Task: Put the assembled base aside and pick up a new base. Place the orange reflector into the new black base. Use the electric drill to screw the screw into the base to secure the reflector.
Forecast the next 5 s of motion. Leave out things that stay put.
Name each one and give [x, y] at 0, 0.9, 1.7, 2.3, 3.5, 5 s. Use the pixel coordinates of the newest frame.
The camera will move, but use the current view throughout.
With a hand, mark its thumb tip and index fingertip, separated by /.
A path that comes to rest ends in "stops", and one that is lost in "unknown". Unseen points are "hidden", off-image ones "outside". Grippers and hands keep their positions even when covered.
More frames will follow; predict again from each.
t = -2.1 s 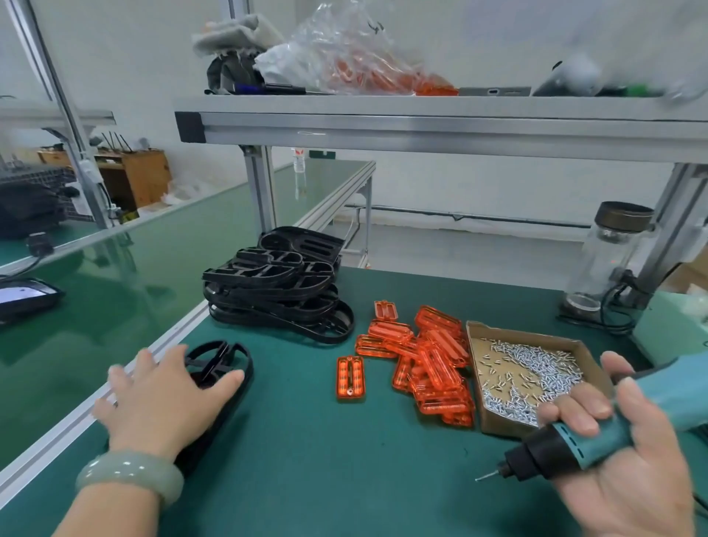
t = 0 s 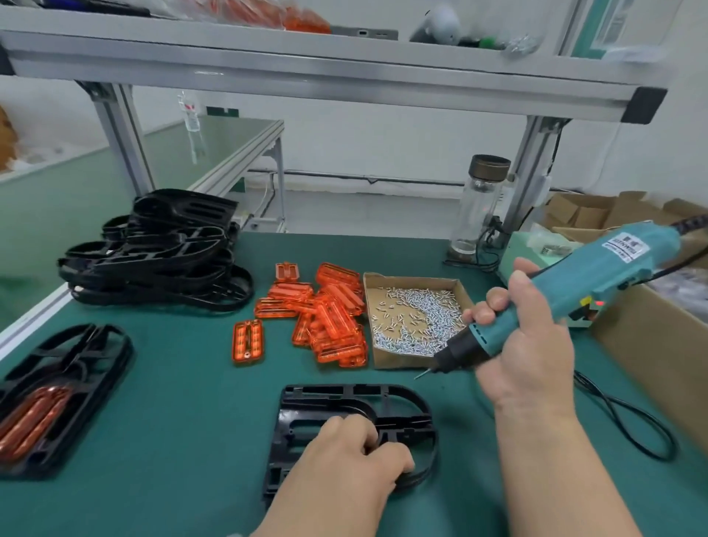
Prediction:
teal electric screwdriver: [559, 295] [534, 312] [530, 315] [531, 318] [538, 317] [541, 315]
orange reflector: [248, 341] [248, 341] [257, 348] [314, 408] [325, 442] [328, 440]
left hand: [413, 518]/[387, 498] [255, 314]/[244, 305] [251, 350]/[249, 342] [308, 385]/[302, 397] [329, 435]/[346, 426] [415, 313]/[410, 319]
right hand: [509, 272]/[516, 263] [501, 293]/[499, 279] [503, 293]/[501, 280] [504, 294]/[501, 281] [508, 294]/[504, 279] [515, 292]/[508, 276]

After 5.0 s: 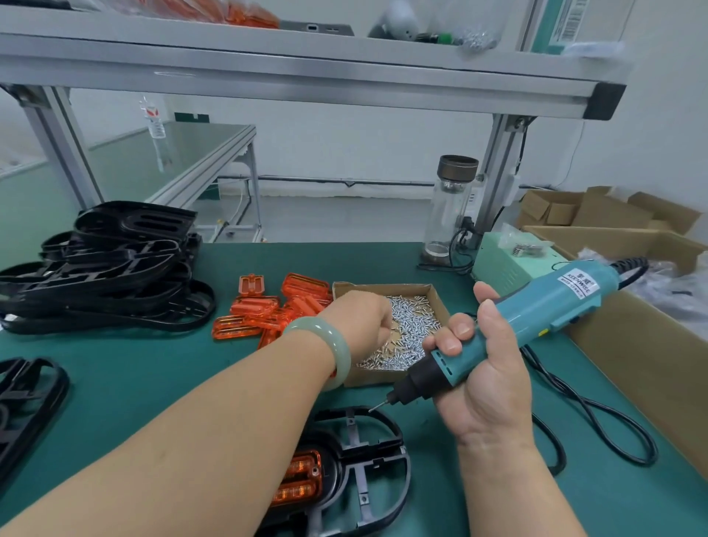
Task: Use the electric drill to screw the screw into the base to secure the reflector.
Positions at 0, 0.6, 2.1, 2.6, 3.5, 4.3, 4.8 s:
teal electric screwdriver: [511, 326] [481, 335] [475, 325] [455, 314] [388, 305] [391, 308] [380, 304]
small silver screw: hidden [299, 391] [336, 413] [357, 435] [331, 462] stops
left hand: [385, 325]/[381, 331] [285, 396]/[292, 384] [287, 458]/[299, 450] [304, 460]/[314, 454] [303, 459]/[313, 453] [311, 455]/[311, 451] [309, 456]/[307, 456]
right hand: [483, 302]/[476, 285] [454, 306]/[449, 293] [434, 302]/[433, 293] [414, 305]/[404, 300] [334, 334]/[330, 312] [326, 345]/[336, 323] [315, 350]/[316, 318]

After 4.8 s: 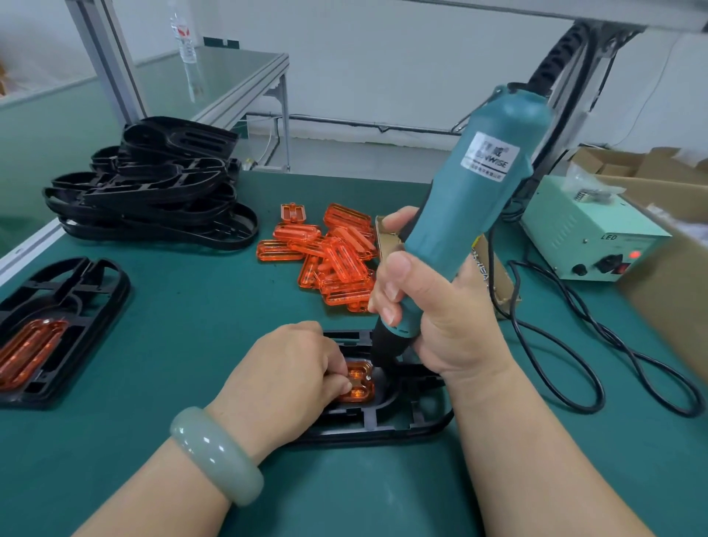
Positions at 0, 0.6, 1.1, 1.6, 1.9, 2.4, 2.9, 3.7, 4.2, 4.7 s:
teal electric screwdriver: [459, 210] [570, 250] [569, 248] [566, 248] [567, 250] [570, 252] [570, 258] [542, 269] [557, 264] [551, 268]
small silver screw: hidden hidden hidden hidden hidden hidden [410, 230] [386, 317] stops
left hand: [354, 367]/[351, 367] [358, 357]/[330, 378] [413, 258]/[409, 271] [406, 267]/[406, 273] [406, 277]/[405, 281] [406, 276]/[405, 280] [406, 228]/[412, 228] [384, 318]/[397, 327] [378, 310]/[389, 331] [373, 311]/[384, 316]
right hand: [383, 255]/[386, 223] [522, 229]/[513, 220] [527, 231]/[520, 221] [523, 232]/[515, 221] [525, 232]/[518, 220] [533, 231]/[524, 221] [541, 232]/[530, 222] [546, 232]/[524, 230] [539, 232]/[524, 226] [534, 233]/[520, 228]

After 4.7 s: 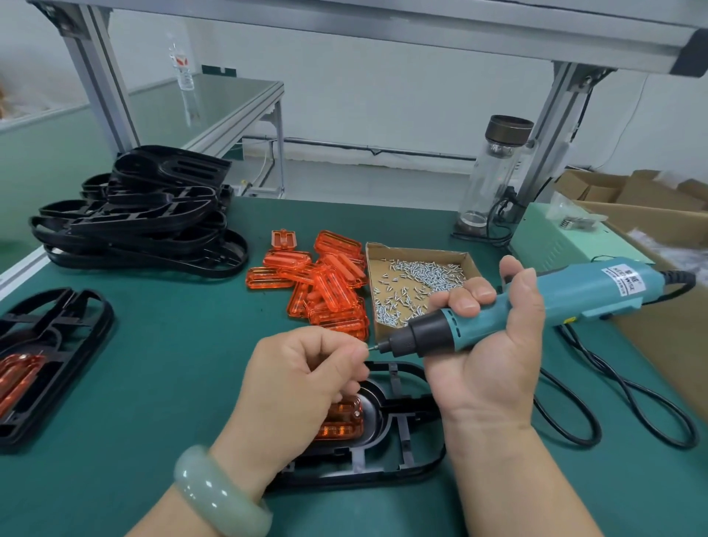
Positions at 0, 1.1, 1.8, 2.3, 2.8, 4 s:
teal electric screwdriver: [537, 303] [533, 305] [461, 270] [436, 260] [409, 251] [497, 235]
small silver screw: [368, 350] [358, 355] [321, 400] [315, 410] stops
left hand: [360, 346]/[372, 352] [298, 409]/[298, 388] [322, 437]/[323, 390] [322, 433]/[322, 389] [322, 432]/[323, 393] [323, 435]/[320, 401]
right hand: [518, 269]/[505, 263] [518, 266]/[505, 265] [395, 271]/[397, 259] [360, 276]/[370, 259] [322, 290]/[330, 264] [398, 247]/[407, 234]

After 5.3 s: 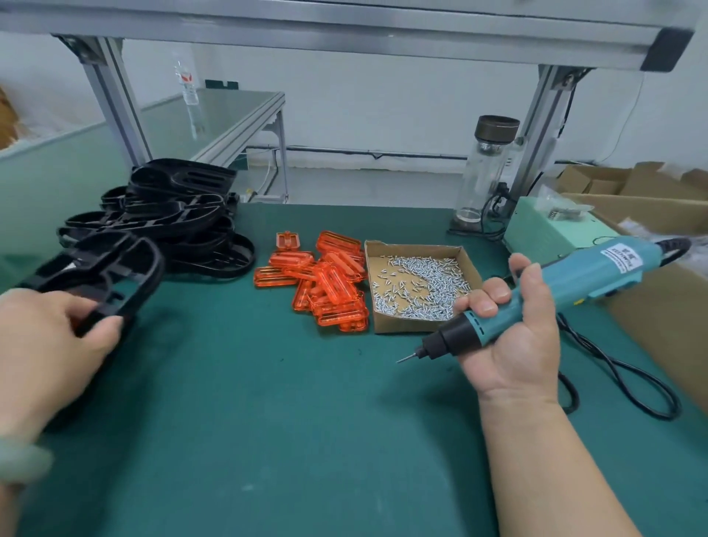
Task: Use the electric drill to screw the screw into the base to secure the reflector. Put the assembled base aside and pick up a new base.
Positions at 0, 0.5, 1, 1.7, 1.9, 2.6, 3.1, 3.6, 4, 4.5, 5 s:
teal electric screwdriver: [548, 290] [539, 290] [533, 290] [519, 282] [518, 282] [539, 286] [545, 285] [540, 285] [534, 287] stops
black plastic base: [83, 293] hidden hidden hidden hidden [74, 318] stops
black plastic base: [146, 217] [146, 217] [146, 217] [156, 205] [166, 189] [303, 354] [346, 375] stops
orange reflector: hidden hidden [335, 281] [335, 281] [335, 281] [335, 281] [335, 281] [335, 281] [337, 281] [324, 296] [321, 330]
right hand: [527, 264]/[513, 257] [507, 265]/[499, 261] [505, 266]/[494, 260] [496, 264]/[485, 255] [497, 263]/[485, 256] [522, 260]/[506, 257] [529, 261]/[512, 258] [523, 260]/[504, 257] [520, 260]/[500, 257] stops

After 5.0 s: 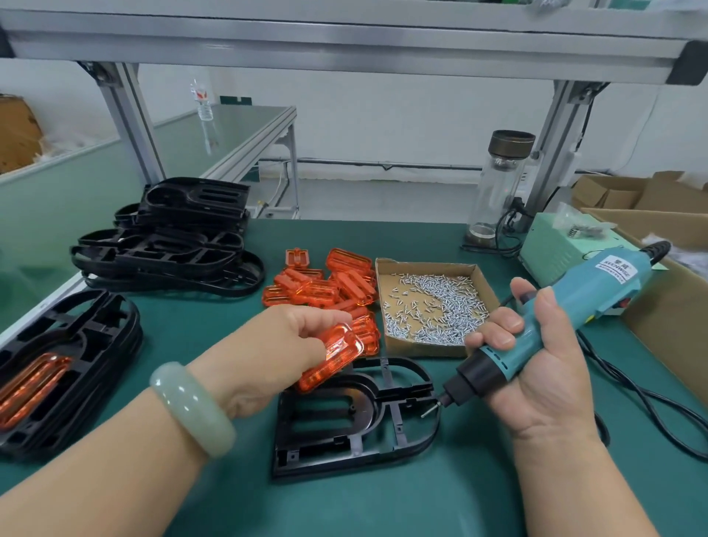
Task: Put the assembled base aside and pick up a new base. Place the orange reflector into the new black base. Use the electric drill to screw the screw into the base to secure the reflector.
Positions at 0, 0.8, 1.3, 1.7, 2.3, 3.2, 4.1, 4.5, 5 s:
teal electric screwdriver: [553, 317] [552, 316] [551, 317] [547, 318] [560, 318] [551, 315] [548, 315] [539, 301] [524, 319]
orange reflector: [330, 358] [321, 406] [323, 400] [327, 405] [346, 416] [353, 414] stops
left hand: [323, 354]/[360, 325] [327, 395]/[335, 386] [335, 378]/[337, 379] [338, 385]/[344, 396] [365, 445]/[363, 407] [430, 327]/[437, 327] [356, 286]/[375, 279] [352, 361]/[350, 339] [371, 358]/[378, 354]
right hand: [540, 287]/[518, 282] [538, 289]/[514, 283] [536, 289]/[511, 282] [532, 289]/[508, 282] [551, 289]/[525, 280] [535, 289]/[510, 278] [541, 283]/[514, 275] [541, 263]/[517, 255] [529, 280]/[509, 276]

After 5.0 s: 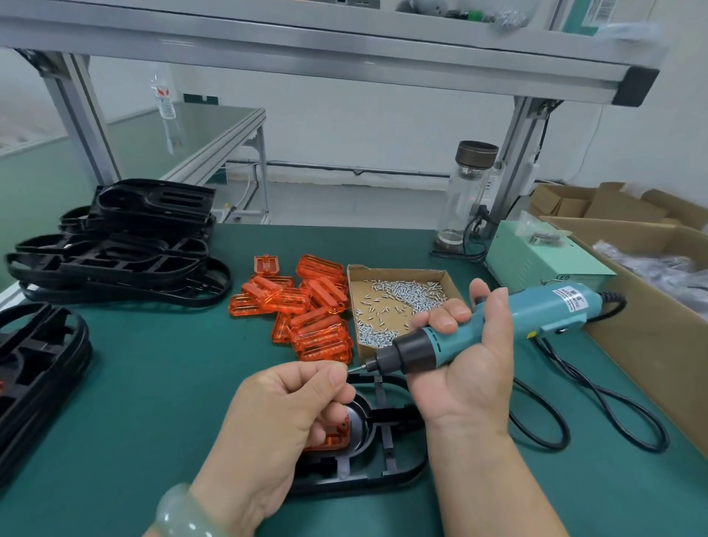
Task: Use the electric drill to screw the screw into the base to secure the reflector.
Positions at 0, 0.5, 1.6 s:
teal electric screwdriver: [492, 326] [505, 326] [478, 293]
small silver screw: [348, 372] [356, 371] [358, 426]
left hand: [344, 371]/[351, 365] [352, 373]/[358, 385] [332, 421]/[345, 412]
right hand: [497, 288]/[478, 284] [500, 290]/[481, 283] [425, 287]/[425, 281]

